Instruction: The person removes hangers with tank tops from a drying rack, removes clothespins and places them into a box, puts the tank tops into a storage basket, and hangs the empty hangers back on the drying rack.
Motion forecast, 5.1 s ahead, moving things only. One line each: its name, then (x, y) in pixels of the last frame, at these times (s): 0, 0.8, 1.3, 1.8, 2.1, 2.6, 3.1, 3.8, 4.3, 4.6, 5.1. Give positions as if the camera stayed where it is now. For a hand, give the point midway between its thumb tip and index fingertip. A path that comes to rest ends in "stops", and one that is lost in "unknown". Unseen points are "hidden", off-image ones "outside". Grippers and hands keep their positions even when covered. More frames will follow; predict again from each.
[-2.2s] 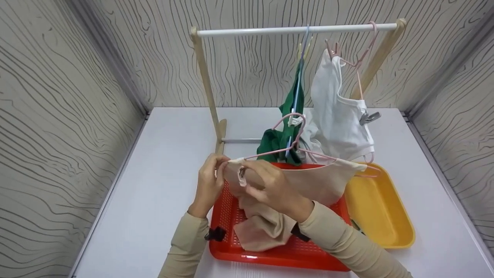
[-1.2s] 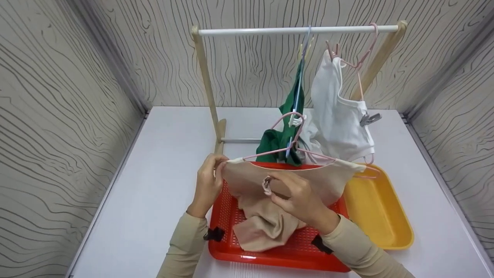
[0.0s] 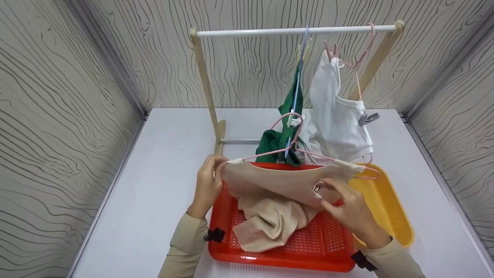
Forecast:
pale pink clothespin: (317, 190) (333, 192) (339, 194) (343, 195) (347, 196) (355, 198) (359, 206) (366, 216) (368, 220) (367, 224) (367, 224)
right hand: (326, 197) (338, 198) (344, 201) (349, 202) (353, 203) (361, 205) (362, 212) (367, 221) (371, 227) (371, 224) (370, 210)

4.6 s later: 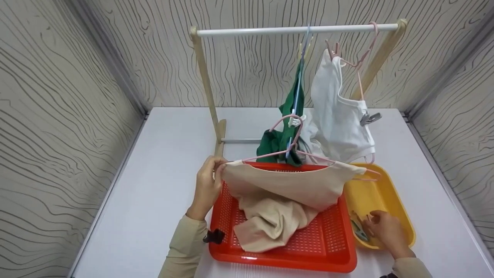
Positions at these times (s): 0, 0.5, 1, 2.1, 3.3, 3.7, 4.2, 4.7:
pink wire hanger: (293, 154) (294, 155) (295, 155) (298, 156) (297, 155) (293, 156) (288, 155) (280, 161)
left hand: (232, 170) (234, 170) (234, 171) (235, 171) (238, 170) (238, 171) (239, 169) (244, 172)
right hand: (373, 224) (372, 211) (371, 202) (365, 193) (361, 186) (359, 186) (356, 184) (347, 185)

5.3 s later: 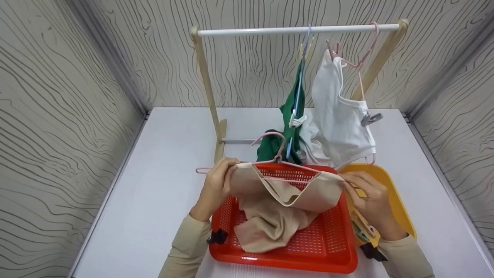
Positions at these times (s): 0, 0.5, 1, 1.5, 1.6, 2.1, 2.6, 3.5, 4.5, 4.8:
pink wire hanger: (278, 163) (275, 162) (263, 156) (256, 149) (257, 149) (268, 157) (274, 160) (279, 167) (284, 172) (285, 173)
left hand: (244, 172) (241, 171) (233, 169) (228, 165) (229, 166) (237, 169) (242, 171) (248, 175) (251, 177) (251, 177)
right hand: (346, 187) (360, 187) (374, 187) (375, 193) (372, 195) (354, 209) (335, 229) (334, 219) (352, 197) (350, 200)

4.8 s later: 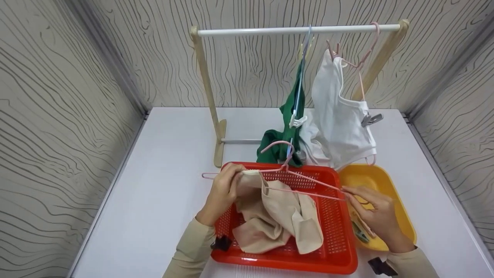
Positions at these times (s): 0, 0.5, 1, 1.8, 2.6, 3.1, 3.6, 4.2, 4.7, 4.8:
pink wire hanger: (285, 174) (285, 173) (289, 172) (299, 170) (317, 169) (326, 164) (321, 148) (279, 137) (268, 111) (267, 105)
left hand: (251, 178) (251, 178) (251, 178) (240, 174) (232, 176) (230, 178) (250, 200) (255, 227) (257, 209) (257, 208)
right hand: (350, 201) (348, 202) (355, 202) (370, 202) (395, 204) (406, 202) (398, 195) (357, 191) (339, 175) (335, 170)

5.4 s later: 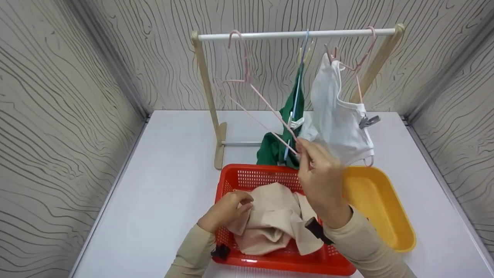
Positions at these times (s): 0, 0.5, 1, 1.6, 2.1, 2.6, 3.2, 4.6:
pink wire hanger: (248, 90) (236, 81) (234, 79) (230, 86) (225, 87) stops
left hand: (258, 211) (259, 211) (259, 213) (259, 213) (260, 214) (260, 212) (260, 212) (265, 200)
right hand: (303, 150) (278, 137) (270, 128) (261, 138) (255, 150) (262, 156) (288, 149) (315, 143)

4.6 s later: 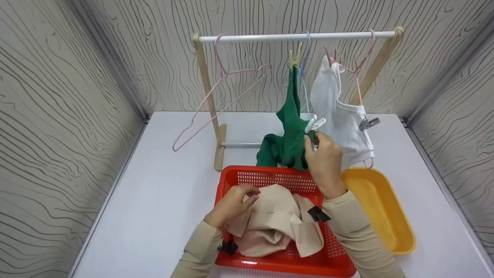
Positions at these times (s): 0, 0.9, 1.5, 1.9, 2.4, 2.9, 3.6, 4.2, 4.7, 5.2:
blue wire hanger: (303, 82) (304, 80) (306, 80) (311, 77) (315, 75) (317, 75) (315, 74) (321, 75) (324, 77) (327, 79)
left hand: (265, 202) (265, 202) (273, 200) (281, 194) (285, 184) (290, 175) (305, 169) (293, 165) (281, 157) (277, 154)
right hand: (315, 144) (335, 138) (341, 140) (345, 140) (348, 141) (349, 143) (349, 146) (355, 150) stops

